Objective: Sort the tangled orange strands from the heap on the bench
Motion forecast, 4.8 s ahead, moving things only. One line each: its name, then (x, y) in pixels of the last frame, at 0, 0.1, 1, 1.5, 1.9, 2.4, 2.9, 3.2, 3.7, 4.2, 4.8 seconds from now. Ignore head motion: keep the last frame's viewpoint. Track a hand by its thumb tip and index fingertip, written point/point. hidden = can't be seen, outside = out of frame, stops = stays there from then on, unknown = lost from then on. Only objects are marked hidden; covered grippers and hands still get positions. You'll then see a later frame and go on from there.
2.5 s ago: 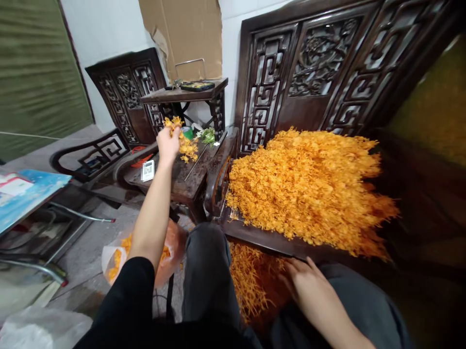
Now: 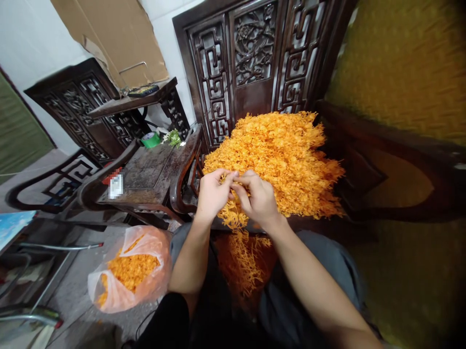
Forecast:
orange branching plastic sprig: (233, 204) (230, 204) (208, 193) (215, 202) (215, 195) (243, 215) (242, 218) (234, 219) (222, 213) (219, 207) (207, 186)
left hand: (236, 172)/(236, 179) (237, 170)/(236, 178) (220, 160)/(236, 159) (231, 175)/(232, 174) (216, 161)/(214, 169) (250, 188)/(245, 192) (254, 192)/(247, 193) (257, 196)/(250, 198) (245, 179)/(245, 180) (246, 188)/(246, 177) (226, 179)/(221, 172)
right hand: (232, 188)/(232, 182) (235, 192)/(234, 191) (238, 180)/(231, 171) (234, 184)/(231, 179) (243, 190)/(236, 188) (249, 232)/(252, 224) (243, 252)/(267, 250) (247, 263)/(268, 253) (246, 217)/(254, 194) (250, 194)/(253, 195) (222, 176)/(229, 181)

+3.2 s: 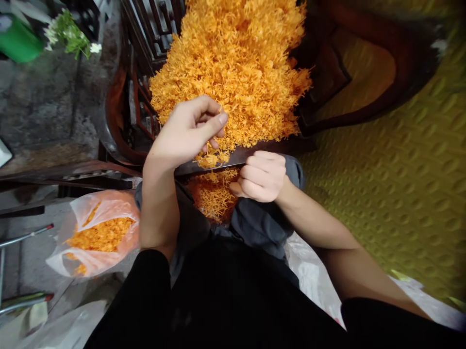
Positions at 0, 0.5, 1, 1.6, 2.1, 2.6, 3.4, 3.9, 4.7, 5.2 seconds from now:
orange branching plastic sprig: (213, 148) (215, 139) (215, 134) (183, 111) (172, 99) (140, 96) (187, 111) (215, 125) (173, 122) (168, 119)
left hand: (233, 115)/(223, 122) (217, 82)/(215, 89) (219, 102)/(216, 85) (183, 96)/(173, 81) (155, 62)/(152, 56) (134, 59)/(125, 62) (200, 94)/(197, 90) (217, 117)/(211, 120) (178, 106)/(180, 111) (178, 94)/(171, 109)
right hand: (224, 198)/(243, 182) (223, 147)/(229, 113) (225, 112)/(228, 115) (176, 86)/(189, 98) (248, 17)/(247, 6) outside/(283, 17) (203, 75)/(205, 85) (217, 60)/(220, 81) (191, 135)/(190, 31) (254, 63)/(245, 78)

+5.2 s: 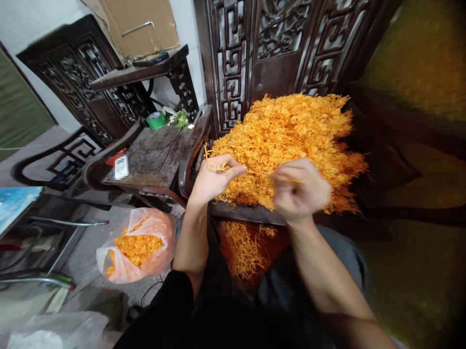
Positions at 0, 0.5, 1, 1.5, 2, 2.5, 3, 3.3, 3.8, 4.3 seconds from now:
left hand: (238, 165)/(231, 171) (234, 161)/(231, 164) (238, 157)/(236, 161) (234, 144)/(228, 158) (225, 142)/(225, 158) (230, 142)/(226, 157) (235, 148)/(232, 158) (230, 147)/(230, 153) (228, 146)/(226, 155) (216, 139)/(209, 157)
right hand: (292, 170)/(286, 173) (270, 159)/(269, 147) (255, 165)/(256, 170) (233, 183)/(245, 152) (250, 172)/(247, 168) (267, 162)/(271, 164) (234, 176)/(240, 185) (234, 189)/(251, 201) (250, 205)/(281, 225) (266, 166)/(260, 156)

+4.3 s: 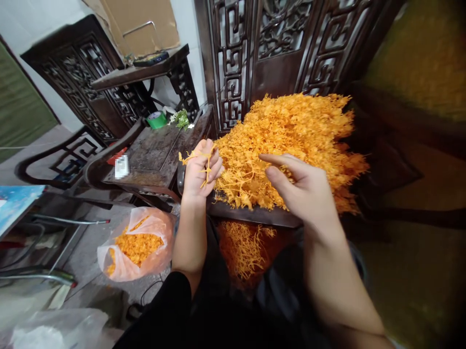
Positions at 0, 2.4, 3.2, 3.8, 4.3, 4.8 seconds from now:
orange branching plastic sprig: (222, 173) (232, 183) (224, 189) (219, 181) (222, 153) (221, 153)
left hand: (214, 139)/(207, 157) (254, 163)/(235, 141) (235, 167)/(232, 170) (228, 156)/(225, 158) (222, 148)/(223, 150) (220, 147)/(222, 148)
right hand: (263, 166)/(258, 156) (252, 162)/(255, 148) (242, 165)/(238, 163) (268, 148)/(262, 150) (303, 137)/(288, 135) unknown

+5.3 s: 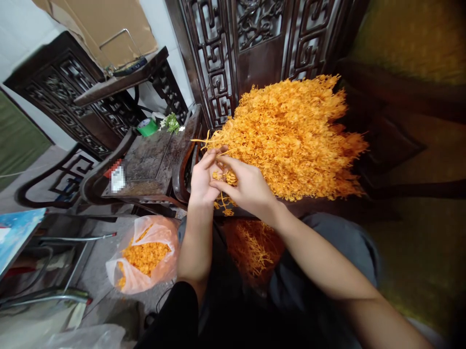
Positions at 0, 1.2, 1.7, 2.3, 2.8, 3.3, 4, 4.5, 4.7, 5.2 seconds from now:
orange branching plastic sprig: (221, 173) (215, 164) (214, 168) (196, 157) (173, 159) (204, 161) (195, 157) (165, 155) (166, 163) (162, 176)
handful of small orange tufts: hidden hidden hidden hidden hidden hidden hidden (245, 220) (262, 205) (315, 156)
left hand: (216, 151)/(217, 152) (224, 147)/(206, 157) (224, 148)/(207, 159) (199, 141)/(187, 155) (184, 140)/(177, 155) (214, 144)/(201, 160) (205, 146)/(193, 161) (177, 145)/(171, 164) (162, 151)/(161, 158) (151, 158)/(157, 168)
right hand: (214, 181)/(210, 159) (247, 158)/(243, 158) (257, 152)/(251, 151) (263, 154)/(254, 154) (224, 203)/(223, 215) (218, 180)/(215, 165) (226, 181)/(222, 166) (220, 210)/(223, 222) (236, 176)/(227, 166) (301, 133)/(301, 149)

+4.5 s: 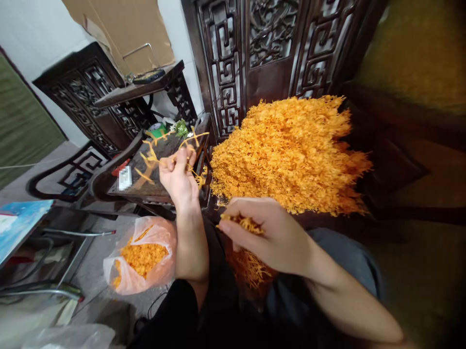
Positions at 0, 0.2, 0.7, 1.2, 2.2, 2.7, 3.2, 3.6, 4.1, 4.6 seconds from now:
orange branching plastic sprig: (175, 158) (175, 165) (169, 177) (164, 182) (161, 186) (129, 192) (166, 182) (134, 193) (137, 202) (118, 189)
handful of small orange tufts: (246, 225) (263, 211) (315, 170) (298, 160) (218, 205) (210, 237) (220, 206) (212, 224) (210, 216) (232, 268)
left hand: (187, 149)/(180, 167) (172, 154)/(171, 160) (160, 160)/(165, 170) (149, 163)/(155, 174) (141, 166)/(151, 177) (99, 178)/(121, 186) (156, 166)/(171, 178) (105, 176)/(134, 185) (145, 182)/(157, 203) (120, 176)/(127, 187)
right hand: (224, 214)/(225, 225) (241, 183)/(232, 173) (303, 149)/(303, 163) (273, 148)/(270, 156) (201, 213)/(198, 196) (200, 241)/(206, 254) (211, 191)/(205, 189) (201, 224)/(199, 230) (203, 221)/(191, 196) (224, 234)/(219, 239)

